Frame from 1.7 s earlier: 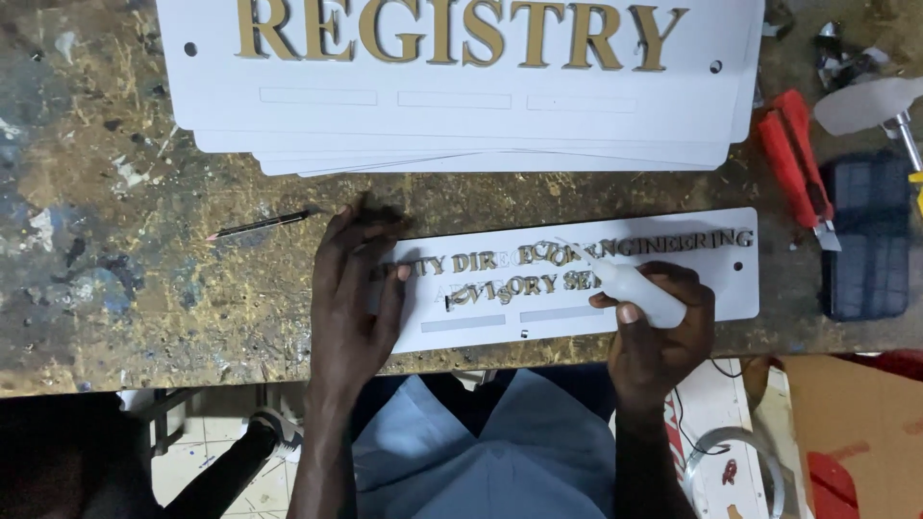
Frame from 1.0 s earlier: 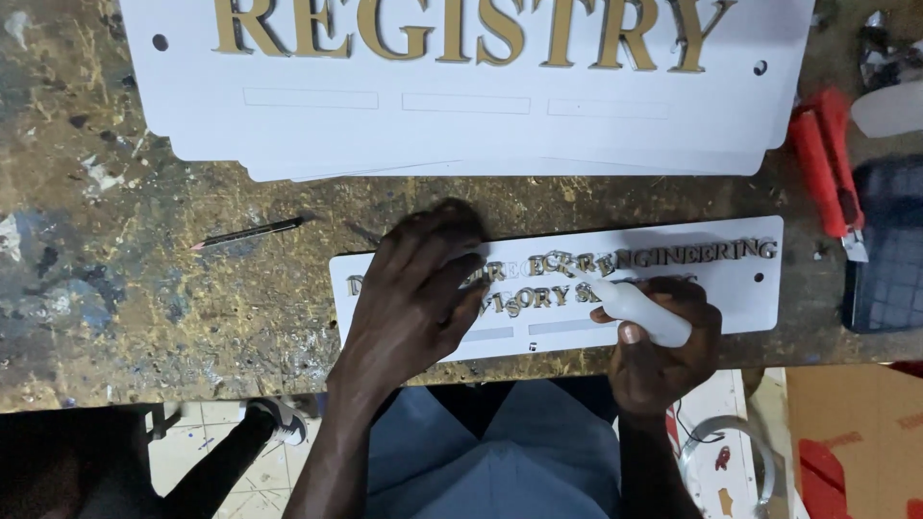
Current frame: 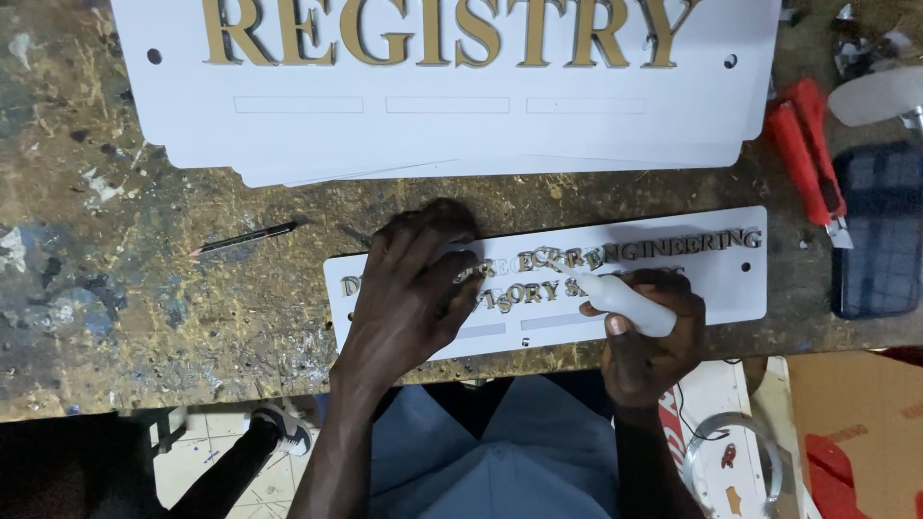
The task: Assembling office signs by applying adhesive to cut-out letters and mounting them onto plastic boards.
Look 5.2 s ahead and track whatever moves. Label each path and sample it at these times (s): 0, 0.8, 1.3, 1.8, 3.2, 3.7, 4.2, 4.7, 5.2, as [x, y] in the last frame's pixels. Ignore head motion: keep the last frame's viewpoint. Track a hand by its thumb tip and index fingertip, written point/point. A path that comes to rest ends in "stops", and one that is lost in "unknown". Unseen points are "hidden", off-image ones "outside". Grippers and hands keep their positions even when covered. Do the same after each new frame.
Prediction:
small white glue bottle: [629, 304] [632, 304] [634, 304] [630, 284] [600, 302] stops
small gold letter E: [525, 261] [525, 261] [524, 263] [395, 313] [412, 276] [404, 270] [407, 271] stops
left hand: [478, 284]/[478, 266] [524, 283]/[526, 253] [514, 296]/[517, 275] [402, 343]/[394, 327] [404, 299]/[393, 282] [396, 290]/[387, 271] [401, 283]/[393, 266] stops
right hand: [618, 322]/[643, 295] [627, 318]/[647, 289] [627, 319]/[649, 295] [608, 304]/[631, 272] [583, 312]/[613, 283] [576, 317]/[603, 298] [573, 316]/[600, 296] [574, 317]/[599, 294] [583, 321]/[605, 298]

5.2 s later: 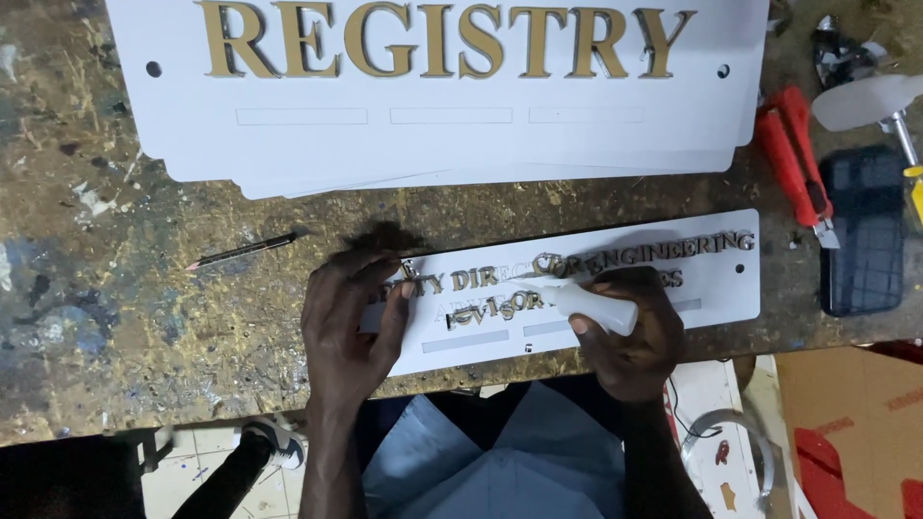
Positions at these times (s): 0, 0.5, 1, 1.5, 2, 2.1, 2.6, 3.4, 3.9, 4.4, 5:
small white glue bottle: [594, 304] [599, 304] [600, 300] [631, 304] [650, 306] [650, 305] [667, 298] [574, 219] [573, 205] stops
small gold letter E: [411, 268] [409, 270] [411, 271] [488, 279] [510, 272] stops
left hand: [405, 283]/[398, 266] [406, 284]/[397, 266] [408, 287]/[400, 268] [483, 293]/[479, 280] [509, 287]/[505, 268] stops
right hand: [581, 317]/[601, 294] [588, 316]/[608, 295] [590, 314]/[611, 291] [610, 313]/[640, 290] [630, 315]/[655, 290] [631, 317]/[656, 290] [660, 317]/[698, 286] [582, 240]/[597, 198] [581, 225]/[585, 180] [608, 285]/[610, 271] [547, 307]/[533, 305]

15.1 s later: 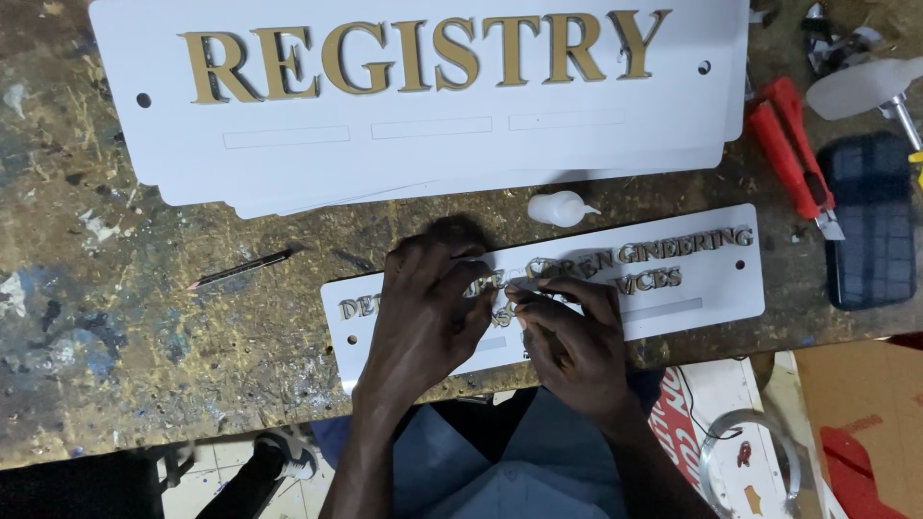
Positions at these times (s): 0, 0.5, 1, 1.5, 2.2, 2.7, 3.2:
small white glue bottle: [558, 209] [558, 209] [558, 209] [558, 209] [555, 211] [623, 291] [617, 312]
left hand: [491, 299]/[490, 276] [486, 299]/[489, 274] [465, 298]/[478, 260] [425, 312]/[438, 297] [502, 307]/[506, 286] [534, 289]/[529, 253] [466, 288]/[463, 257]
right hand: [523, 313]/[517, 305] [526, 312]/[517, 305] [546, 313]/[537, 308] [551, 323]/[547, 317] [555, 242]/[565, 198] [625, 316]/[644, 273] [608, 331]/[629, 309]

